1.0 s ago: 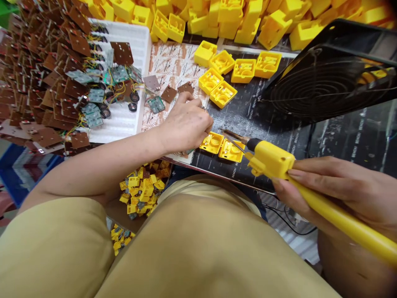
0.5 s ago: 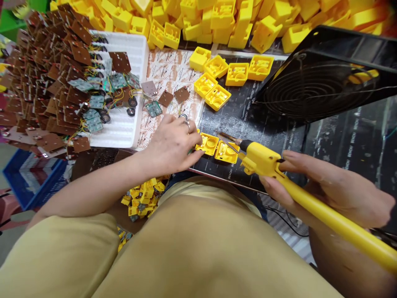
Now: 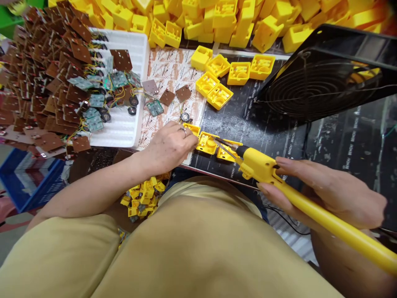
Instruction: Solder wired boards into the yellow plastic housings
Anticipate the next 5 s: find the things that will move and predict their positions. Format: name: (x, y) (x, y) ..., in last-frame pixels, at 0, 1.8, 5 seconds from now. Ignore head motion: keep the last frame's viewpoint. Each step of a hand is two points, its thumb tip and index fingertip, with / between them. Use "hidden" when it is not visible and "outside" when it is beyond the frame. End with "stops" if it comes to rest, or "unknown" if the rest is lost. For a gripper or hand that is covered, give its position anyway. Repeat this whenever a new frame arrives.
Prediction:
yellow soldering gun: (259, 166) (279, 155) (259, 176)
yellow plastic housing: (228, 151) (228, 151) (219, 151)
wired circuit board set: (184, 94) (183, 94) (188, 105)
left hand: (194, 140)/(190, 146) (200, 140)/(193, 141) (209, 141)/(208, 145)
right hand: (262, 182)/(266, 163) (265, 186)/(286, 145) (259, 191)/(268, 196)

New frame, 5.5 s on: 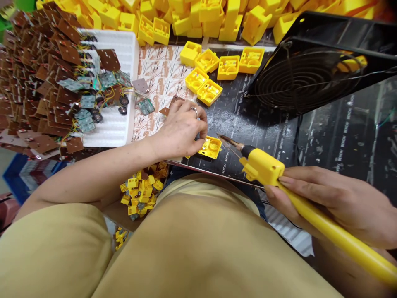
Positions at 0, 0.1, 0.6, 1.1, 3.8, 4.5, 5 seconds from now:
yellow soldering gun: (252, 167) (253, 166) (259, 163) (264, 171) hidden (232, 85) (238, 91)
yellow plastic housing: (210, 92) (210, 92) (210, 92) (210, 92) (210, 92) (213, 123) (217, 121)
left hand: (203, 137)/(201, 141) (203, 138)/(201, 141) (198, 131)/(189, 128) (198, 141)/(198, 145) (197, 99)/(197, 100) (187, 113)/(191, 118) (189, 102)/(202, 98)

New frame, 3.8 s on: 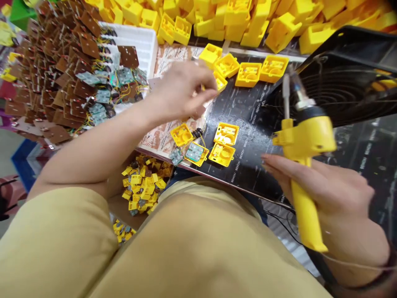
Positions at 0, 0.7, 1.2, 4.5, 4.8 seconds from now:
yellow soldering gun: hidden (253, 94) (258, 100) (293, 159) (293, 158)
left hand: (214, 105)/(213, 105) (199, 116)/(203, 121) (204, 106)/(216, 103) (210, 126)/(205, 130) (209, 122)/(201, 128)

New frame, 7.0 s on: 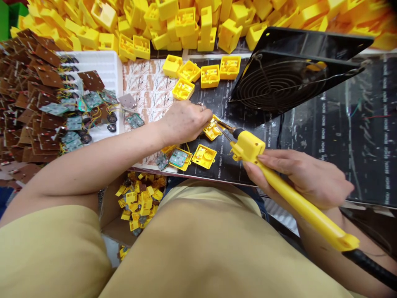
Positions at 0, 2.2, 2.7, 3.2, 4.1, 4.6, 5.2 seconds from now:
yellow soldering gun: (249, 148) hidden hidden (279, 128) (228, 125) (226, 136) (235, 133)
yellow plastic housing: (183, 90) (183, 90) (177, 124) (171, 158) (171, 155) (174, 154) (194, 149)
yellow plastic housing: (190, 72) (190, 72) (177, 101) (164, 132) (161, 135) (151, 139) (143, 142)
yellow plastic housing: (210, 76) (210, 76) (210, 76) (210, 76) (210, 76) (211, 152) (217, 152)
yellow plastic housing: (230, 67) (230, 67) (225, 69) (214, 134) (217, 154) hidden hidden

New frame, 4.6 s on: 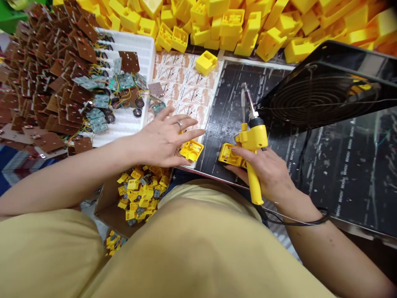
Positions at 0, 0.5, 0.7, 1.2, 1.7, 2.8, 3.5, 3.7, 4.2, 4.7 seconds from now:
yellow soldering gun: (253, 139) (263, 138) (264, 141) (229, 123) (281, 135) (241, 114) (269, 112) (261, 124) (258, 149) (256, 168)
yellow plastic housing: (192, 150) (215, 147) (215, 148) (213, 147) (225, 152) stops
yellow plastic housing: (178, 129) (167, 131) (175, 135) (192, 135) (206, 147) stops
yellow plastic housing: (230, 154) (238, 155) (240, 157) (243, 157) (247, 158) hidden hidden hidden (245, 160) (245, 160)
wired circuit board set: (158, 99) (158, 99) (158, 99) (158, 99) (162, 113) (196, 130) (217, 142) (213, 145) (188, 138) hidden
left hand: (187, 161)/(198, 135) (232, 142)/(225, 109) (184, 143)/(179, 122) (181, 136)/(207, 124) (158, 114)/(171, 111) (213, 128)/(218, 127) (223, 122)/(222, 126) (221, 121)/(223, 125) (194, 138)/(196, 139) (197, 137)/(195, 139)
right hand: (229, 163)/(231, 149) (235, 165)/(240, 147) (235, 165)/(240, 149) (207, 154)/(212, 138) (246, 163)/(250, 145) (210, 146)/(208, 138) (226, 145)/(245, 127) (221, 152)/(234, 142) unknown

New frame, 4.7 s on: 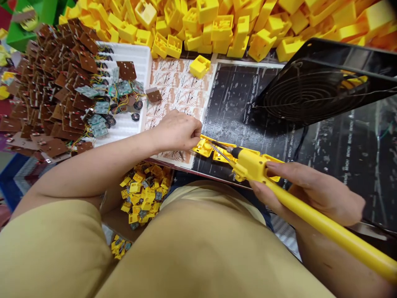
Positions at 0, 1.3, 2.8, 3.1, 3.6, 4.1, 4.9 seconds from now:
yellow soldering gun: (251, 166) (260, 161) hidden (285, 151) (272, 141) (272, 113) (280, 97)
wired circuit board set: (154, 95) (154, 95) (154, 95) (154, 95) (172, 93) (196, 89) (228, 130)
left hand: (194, 138)/(193, 140) (194, 134)/(192, 139) (190, 148)/(191, 150) (193, 148)/(194, 142) (183, 129)/(183, 112) (197, 88)/(200, 83) (230, 112)/(242, 105)
right hand: (249, 179)/(261, 168) (263, 175)/(272, 156) unknown

